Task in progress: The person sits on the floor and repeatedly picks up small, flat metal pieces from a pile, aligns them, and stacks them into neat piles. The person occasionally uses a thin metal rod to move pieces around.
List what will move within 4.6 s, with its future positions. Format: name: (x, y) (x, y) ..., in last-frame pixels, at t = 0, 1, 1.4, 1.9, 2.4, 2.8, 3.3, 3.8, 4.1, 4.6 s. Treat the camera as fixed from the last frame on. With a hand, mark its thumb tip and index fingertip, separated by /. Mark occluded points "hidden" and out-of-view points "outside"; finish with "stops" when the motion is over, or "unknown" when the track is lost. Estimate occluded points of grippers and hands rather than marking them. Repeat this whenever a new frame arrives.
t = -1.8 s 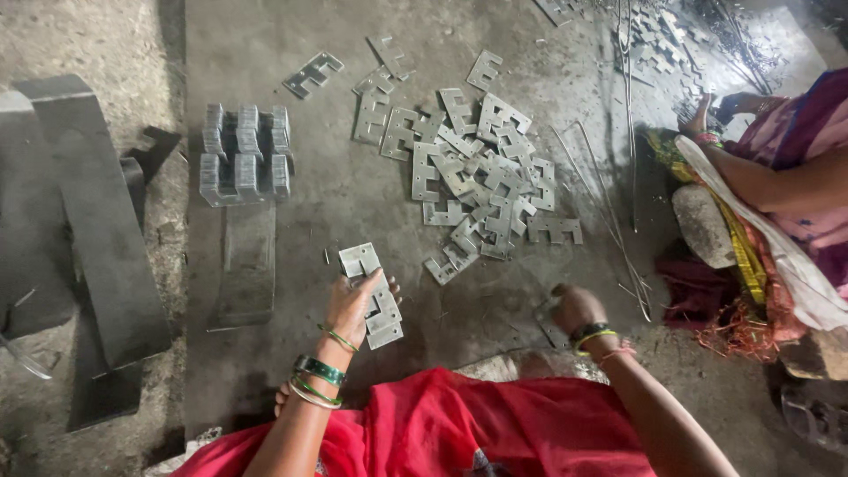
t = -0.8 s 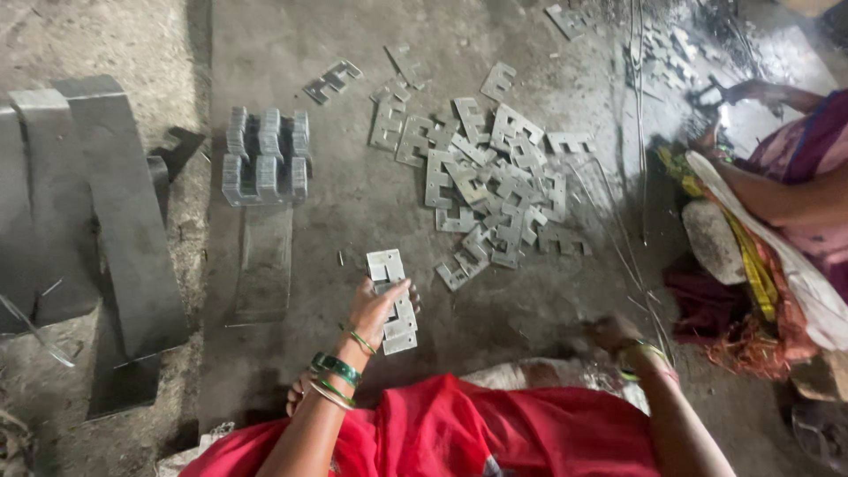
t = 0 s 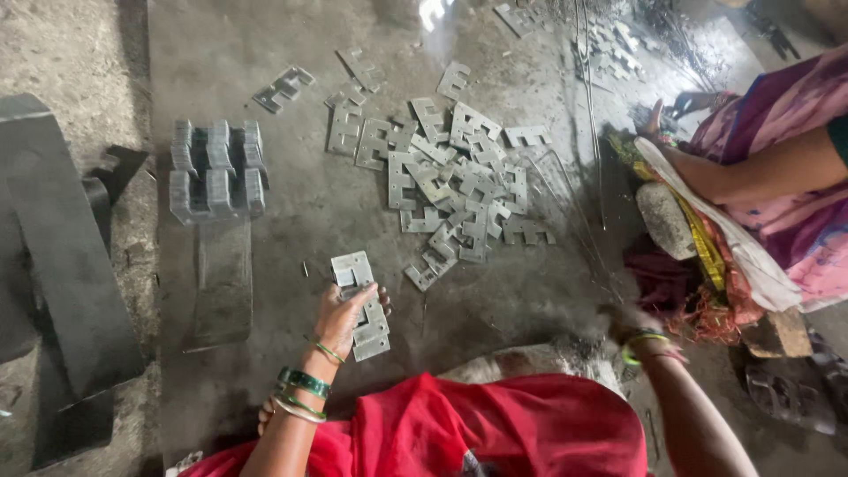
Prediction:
stack of E-shaped metal plates: (360, 305) (378, 307) (357, 296) (355, 298) (342, 289) (334, 288) (327, 291) (333, 294) (332, 297) (346, 304)
flat E-shaped metal plate: (428, 269) (428, 269) (428, 269) (428, 269) (428, 269) (428, 269) (404, 276) (402, 274) (405, 269) (339, 301)
left hand: (373, 286)/(369, 281) (372, 295)/(370, 286) (328, 271)/(367, 269) (324, 261)/(367, 272) (327, 262)/(347, 268) (313, 259)/(324, 261) (311, 255)/(325, 264) (324, 260)/(330, 266) (327, 262)/(333, 267) (317, 251)/(349, 273)
right hand: (610, 317)/(603, 309) (478, 234)/(497, 229) (466, 236)/(469, 231) (372, 314)/(361, 290) (371, 310)/(378, 288) (483, 240)/(493, 222) (430, 271)/(434, 265) (442, 262)/(425, 235) (441, 276)/(431, 246) (398, 256)/(379, 237)

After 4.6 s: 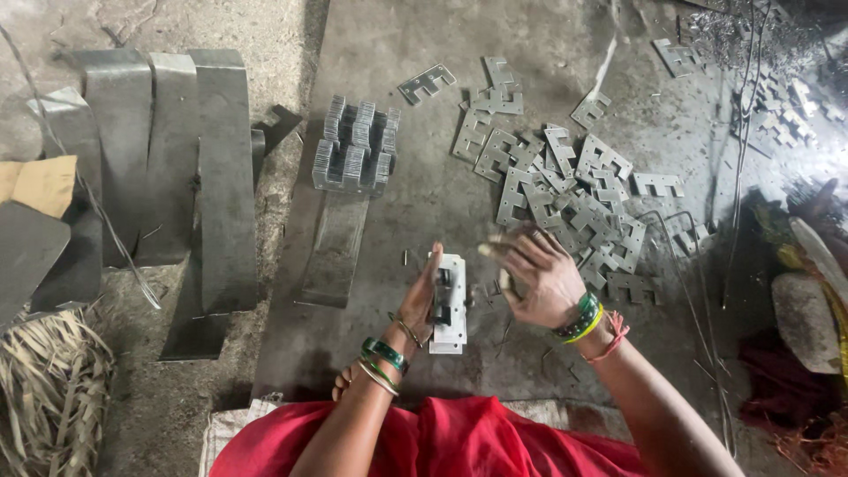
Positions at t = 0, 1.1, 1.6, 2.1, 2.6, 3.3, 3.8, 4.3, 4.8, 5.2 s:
stack of E-shaped metal plates: (448, 303) (441, 283) (419, 273) (423, 274) (432, 276) (438, 280) (451, 298) (458, 305) stops
left hand: (437, 247)/(457, 276) (398, 240)/(440, 251) (358, 239)/(415, 234) (362, 246)/(410, 237) (378, 237)/(424, 242) (421, 244)/(435, 248) (460, 268)/(458, 272) (461, 269)/(468, 278) (462, 266)/(466, 266) (459, 265)/(462, 272)
right hand: (515, 274)/(505, 251) (481, 259)/(474, 240) (520, 364)/(509, 341) (472, 294)/(473, 270) (555, 357)/(555, 348) (574, 358)/(570, 342) (528, 263)/(536, 243) (560, 254)/(569, 215) (535, 229)/(555, 201) (531, 282)/(540, 250)

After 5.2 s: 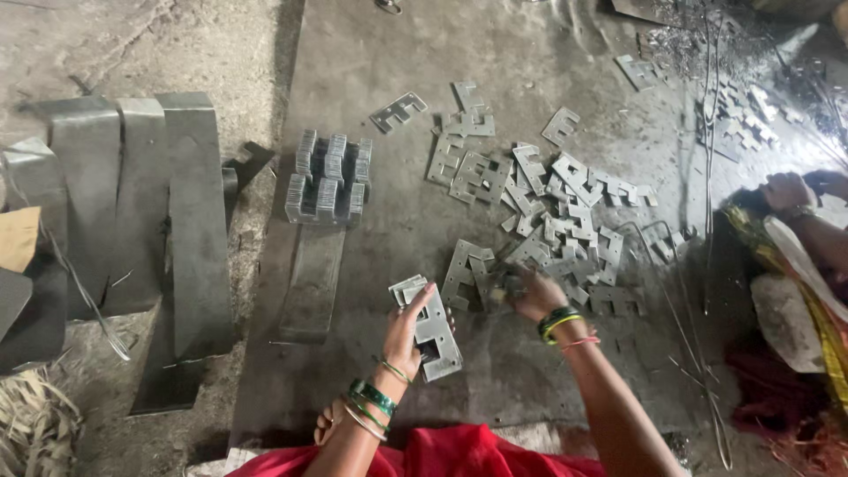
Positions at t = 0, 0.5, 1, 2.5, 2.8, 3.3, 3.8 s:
left hand: (429, 289)/(434, 295) (435, 287)/(437, 288) (430, 290)/(439, 290) (402, 272)/(419, 265) (403, 274)/(438, 286) (389, 268)/(424, 278) (388, 270)/(427, 283)
right hand: (508, 296)/(515, 263) (549, 308)/(542, 293) (478, 291)/(500, 265) (500, 316)/(496, 288) (532, 270)/(542, 264) (495, 307)/(500, 289) (477, 301)/(481, 295)

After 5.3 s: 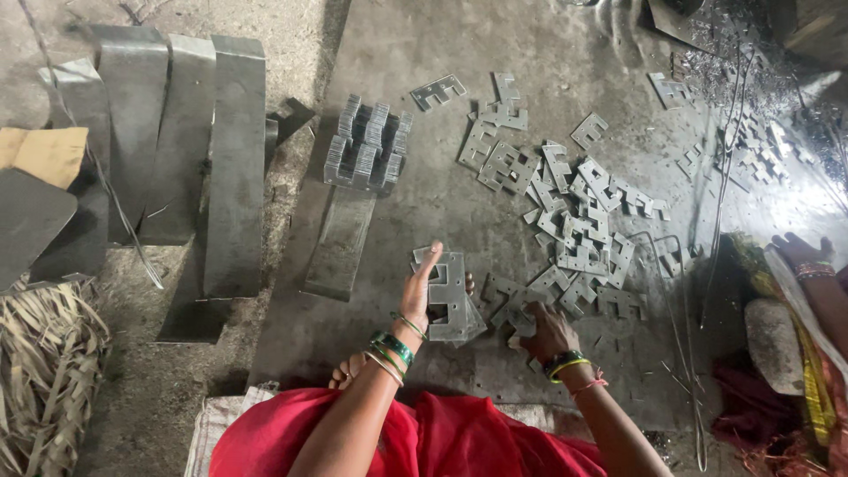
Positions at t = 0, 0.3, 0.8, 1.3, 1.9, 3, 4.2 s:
left hand: (431, 249)/(443, 245) (453, 263)/(456, 259) (446, 260)/(462, 263) (447, 260)/(460, 255) (448, 278)/(463, 279) (433, 251)/(450, 261) (428, 252)/(446, 261)
right hand: (520, 340)/(530, 308) (527, 318)/(534, 297) (521, 308)/(519, 284) (534, 295)/(531, 278) (557, 291)/(536, 266) (485, 319)/(494, 315) (490, 299)/(497, 275)

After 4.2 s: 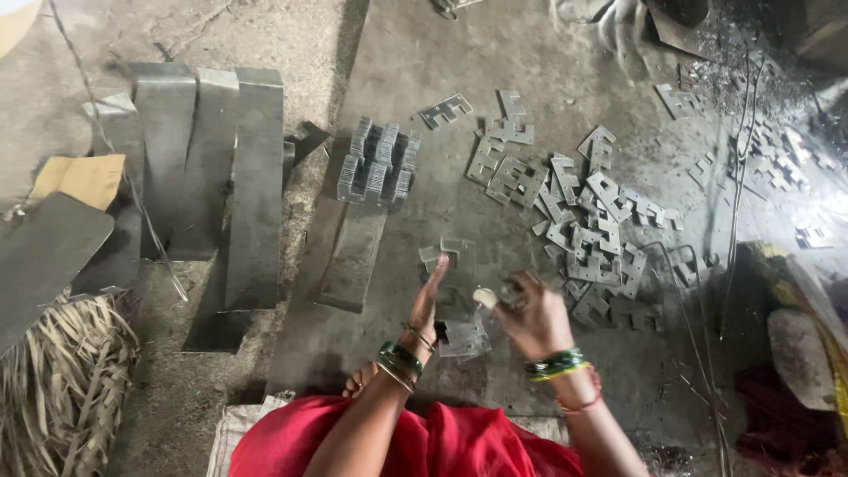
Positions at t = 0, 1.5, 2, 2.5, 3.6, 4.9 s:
stack of E-shaped metal plates: (454, 299) (474, 331) (492, 349) (444, 298) (375, 230) (362, 241)
left hand: (441, 264)/(459, 272) (436, 282)/(465, 293) (497, 320)/(474, 316) (357, 328)/(363, 318) (359, 374)/(351, 368) (402, 249)/(422, 247)
right hand: (503, 309)/(509, 285) (481, 361)/(510, 318) (487, 372)/(502, 337) (445, 323)/(465, 292) (363, 258)/(368, 205) (677, 414)/(703, 389)

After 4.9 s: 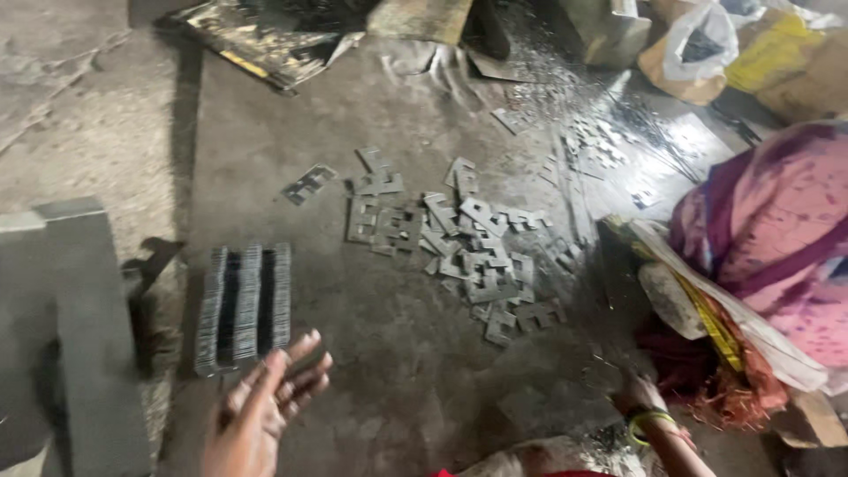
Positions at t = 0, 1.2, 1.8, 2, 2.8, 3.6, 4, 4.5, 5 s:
thin bent metal rod: (616, 344) (616, 344) (584, 182) (578, 172) (581, 172) (565, 262) (546, 265) (486, 203) (465, 232)
left hand: (271, 362)/(300, 347) (390, 348)/(393, 352) (378, 364)/(378, 370) (377, 369)/(375, 377) (378, 382)/(374, 389) (400, 364)/(391, 364) (405, 360)/(394, 359) stops
right hand: (606, 390)/(617, 358) (614, 366)/(616, 336) (572, 235)/(584, 235) (567, 219)/(579, 217) (577, 229)/(588, 231) (576, 348)/(579, 330) (587, 359)/(595, 332) (488, 248)/(501, 236) (498, 301)/(509, 279)

